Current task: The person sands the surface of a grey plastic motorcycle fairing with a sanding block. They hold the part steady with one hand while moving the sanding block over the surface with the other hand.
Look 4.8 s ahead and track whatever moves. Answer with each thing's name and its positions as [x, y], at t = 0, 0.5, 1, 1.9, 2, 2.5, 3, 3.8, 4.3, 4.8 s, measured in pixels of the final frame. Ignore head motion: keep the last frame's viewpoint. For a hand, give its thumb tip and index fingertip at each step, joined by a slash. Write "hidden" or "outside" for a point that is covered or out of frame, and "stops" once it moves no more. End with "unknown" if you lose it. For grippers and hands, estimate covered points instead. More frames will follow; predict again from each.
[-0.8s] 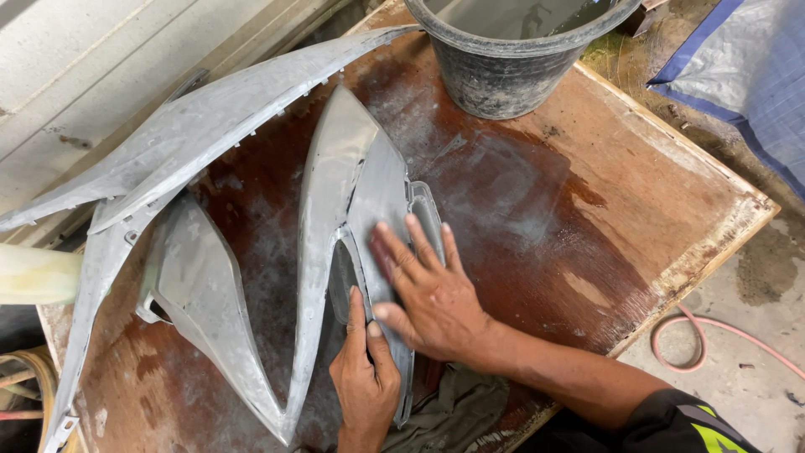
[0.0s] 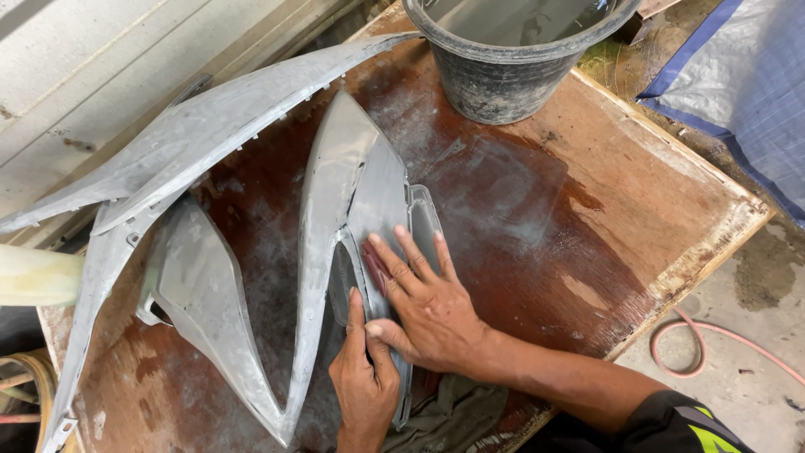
dark red sanding block: [379, 268] [393, 260] [408, 258] [407, 236] [404, 211] [404, 254] [410, 290] [412, 306] [406, 295] [410, 272]
right hand: [367, 328]/[371, 258] [374, 320]/[390, 256] [385, 308]/[409, 254] [385, 277]/[408, 226] [380, 244]/[407, 202] [386, 298]/[406, 241] [399, 332]/[410, 276] [404, 353]/[410, 292] [400, 340]/[404, 277] [401, 313]/[407, 254]

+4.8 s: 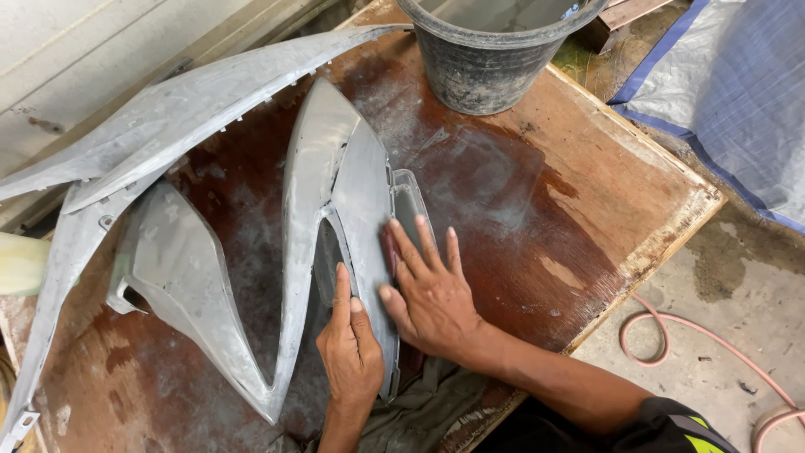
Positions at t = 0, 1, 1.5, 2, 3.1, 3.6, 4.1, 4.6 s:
dark red sanding block: [391, 249] [384, 245] [377, 244] [359, 269] [394, 207] [399, 214] [397, 239] [398, 244]
left hand: [356, 305]/[342, 268] [354, 306]/[338, 268] [355, 305]/[339, 266] [359, 309]/[338, 267] [368, 312]/[351, 271] [374, 312]/[369, 273] [384, 298]/[362, 259] [389, 297]/[358, 249]
right hand: [383, 289]/[389, 233] [383, 282]/[380, 228] [376, 282]/[371, 224] [365, 311]/[353, 254] [390, 224]/[390, 203] [390, 227]/[415, 227] [385, 248]/[377, 221] [404, 227]/[389, 210]

